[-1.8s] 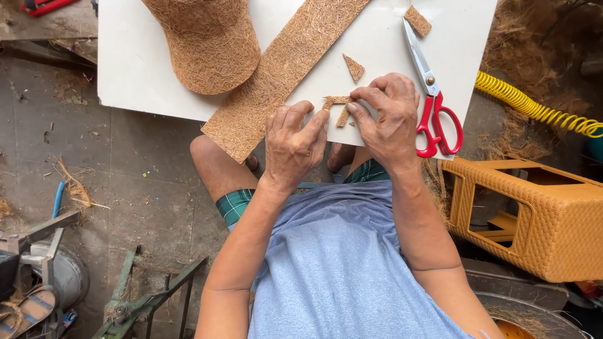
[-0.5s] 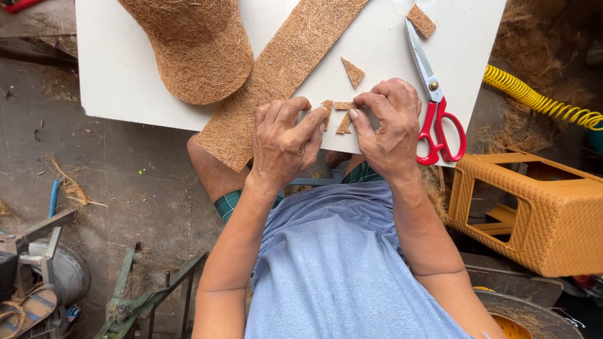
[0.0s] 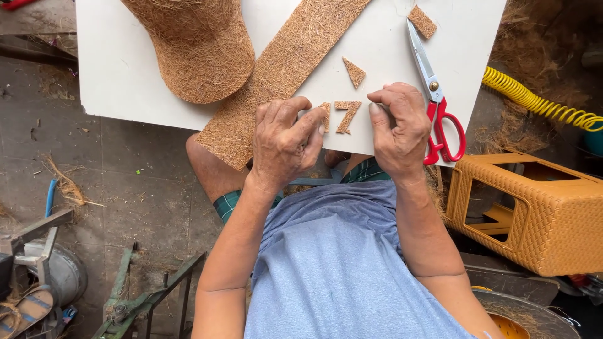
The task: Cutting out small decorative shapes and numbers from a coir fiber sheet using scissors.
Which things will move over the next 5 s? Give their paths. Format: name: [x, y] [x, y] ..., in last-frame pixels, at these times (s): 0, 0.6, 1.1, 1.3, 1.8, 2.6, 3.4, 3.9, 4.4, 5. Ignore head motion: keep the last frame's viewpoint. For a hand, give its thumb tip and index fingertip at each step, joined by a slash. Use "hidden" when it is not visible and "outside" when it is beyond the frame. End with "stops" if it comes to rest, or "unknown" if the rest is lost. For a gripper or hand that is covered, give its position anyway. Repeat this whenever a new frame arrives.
red-handled scissors: [435, 96] [435, 96] [435, 96] [435, 96] [435, 96] [427, 119] [396, 159] [387, 155] stops
coir number 7 cutout: [349, 114] [351, 115] [378, 107] [388, 112] [371, 150] [375, 120] [380, 107] stops
coir number 1 cutout: [325, 114] [323, 114] [315, 98] [316, 101] stops
small rectangular coir scrap: [422, 22] [422, 22] [422, 22] [422, 22] [422, 22] [403, 44] [403, 79] stops
left hand: [318, 122]/[324, 116] [309, 120]/[320, 119] [307, 115]/[320, 117] [301, 117]/[318, 110] [381, 160]/[355, 121] [377, 124]/[364, 97] [380, 112]/[364, 82] stops
right hand: [376, 102]/[369, 97] [350, 115]/[361, 105] [389, 106]/[394, 95] [399, 113]/[405, 102] [385, 147]/[396, 137] [446, 169]/[451, 127] [400, 208]/[402, 170] [389, 201]/[396, 164] [387, 201]/[394, 163] [384, 200]/[394, 163]

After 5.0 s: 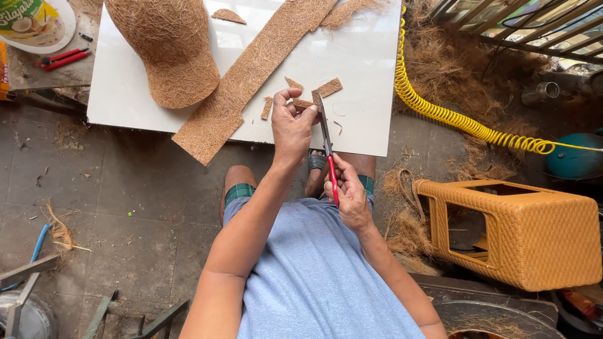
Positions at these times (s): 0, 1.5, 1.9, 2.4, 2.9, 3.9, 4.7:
red-handled scissors: [329, 152] [330, 153] [329, 153] [327, 156] [327, 157] [327, 157] [369, 124]
right hand: [327, 183]/[334, 155] [329, 183]/[337, 156] [327, 185]/[336, 156] [326, 187]/[334, 158] [326, 188]/[333, 158] [324, 187]/[334, 158] [348, 159]/[372, 128]

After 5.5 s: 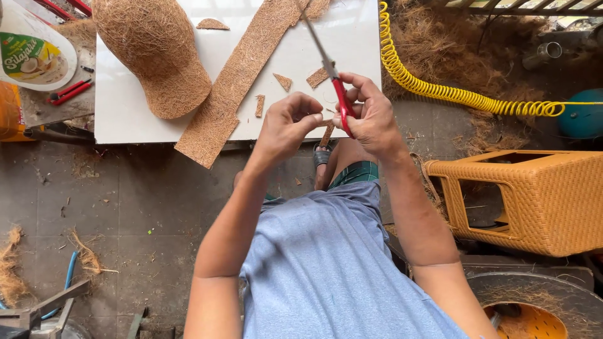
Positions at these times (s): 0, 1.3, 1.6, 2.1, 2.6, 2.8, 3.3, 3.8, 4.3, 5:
red-handled scissors: [334, 75] [337, 157] stops
coir number 7 cutout: [327, 131] [315, 100] [314, 100] [313, 99] [312, 99] [311, 99] [311, 98] [311, 99] stops
left hand: [324, 117]/[323, 107] [307, 107]/[292, 91] [306, 108]/[292, 95] [304, 105]/[291, 97] [305, 105]/[291, 99] [305, 104]/[292, 100] [304, 104]/[292, 102] [304, 105]/[293, 103] [303, 103]/[290, 96] [302, 104]/[289, 96]
right hand: [330, 120]/[342, 75] [341, 190]/[344, 157] stops

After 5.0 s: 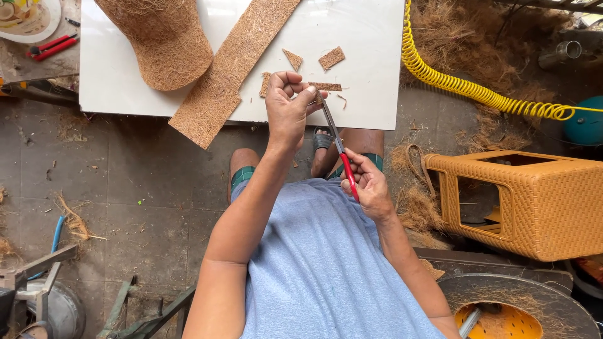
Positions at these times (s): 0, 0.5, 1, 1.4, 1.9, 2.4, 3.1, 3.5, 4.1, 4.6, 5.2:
red-handled scissors: [341, 150] [341, 152] [339, 152] [340, 153] [364, 139] [357, 63] [352, 56] stops
coir number 7 cutout: [321, 88] [321, 90] [319, 89] [319, 89] [318, 86] [316, 87] [335, 95] [330, 91] [345, 101] [362, 76] [348, 90]
left hand: [312, 88]/[299, 78] [313, 90]/[300, 80] [311, 92]/[297, 81] [312, 90]/[298, 79] [309, 88]/[299, 74] [307, 91]/[297, 76] [324, 97]/[308, 79] [318, 93]/[303, 75] [336, 94]/[341, 65] [346, 98]/[347, 87] [347, 98]/[348, 96]
right hand: [340, 182]/[348, 148] [341, 183]/[348, 151] [339, 182]/[346, 150] [342, 183]/[345, 153] [359, 174]/[375, 141] [365, 98]/[360, 78] [335, 100]/[335, 95] [350, 102]/[348, 102] [347, 113]/[345, 111] [358, 94]/[371, 89] [359, 87]/[360, 75]

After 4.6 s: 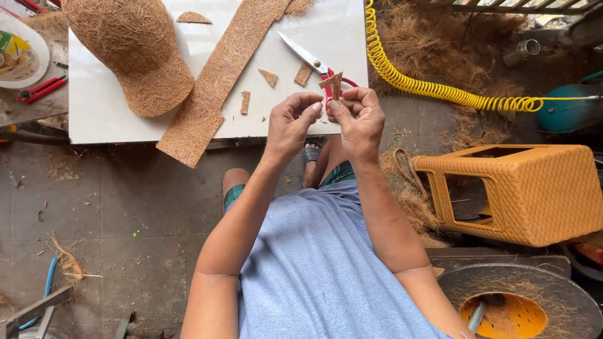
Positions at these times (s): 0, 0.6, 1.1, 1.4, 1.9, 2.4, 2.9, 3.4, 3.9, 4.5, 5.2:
coir number 7 cutout: [334, 85] [322, 99] [324, 98] [328, 106] [301, 87] [302, 91] [272, 105] [260, 101] stops
left hand: [321, 105]/[321, 96] [322, 106]/[324, 105] [306, 103]/[314, 105] [324, 116]/[323, 110] [301, 98]/[298, 92] [301, 99]/[299, 96] [268, 129]/[270, 122] [262, 136]/[249, 117] [262, 136]/[249, 114] [261, 134]/[248, 113] [243, 118]/[244, 113]
right hand: [332, 101]/[343, 95] [332, 94]/[332, 84] [328, 83]/[323, 86] [331, 90]/[327, 93] [338, 107]/[335, 87] [335, 89]/[328, 77] [278, 96]/[279, 97] [267, 90]/[268, 94] [266, 95]/[262, 90] [263, 93]/[263, 88] [328, 81]/[326, 75]

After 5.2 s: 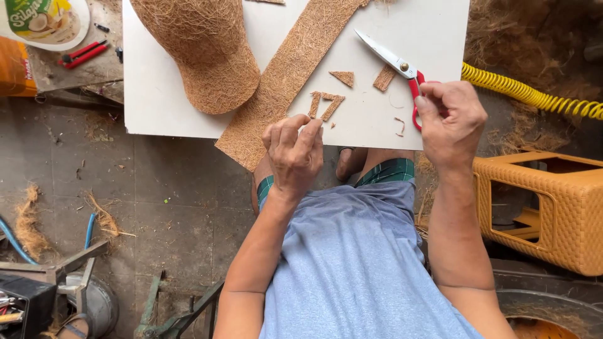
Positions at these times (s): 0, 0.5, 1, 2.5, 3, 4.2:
red-handled scissors: [411, 73] [411, 73] [411, 74] [400, 151] [384, 162] [380, 162]
coir number 7 cutout: [334, 105] [334, 105] [334, 105] [356, 90] [363, 94] [363, 94]
left hand: [317, 127]/[320, 123] [369, 243]/[369, 214] [321, 150]/[318, 144] [360, 110]/[348, 91] [365, 111]/[354, 97] [365, 110]/[354, 99]
right hand: [422, 95]/[422, 87] [406, 170]/[310, 160] [406, 104]/[412, 94] [402, 200]/[406, 158] [387, 205]/[390, 167] [383, 204]/[386, 166]

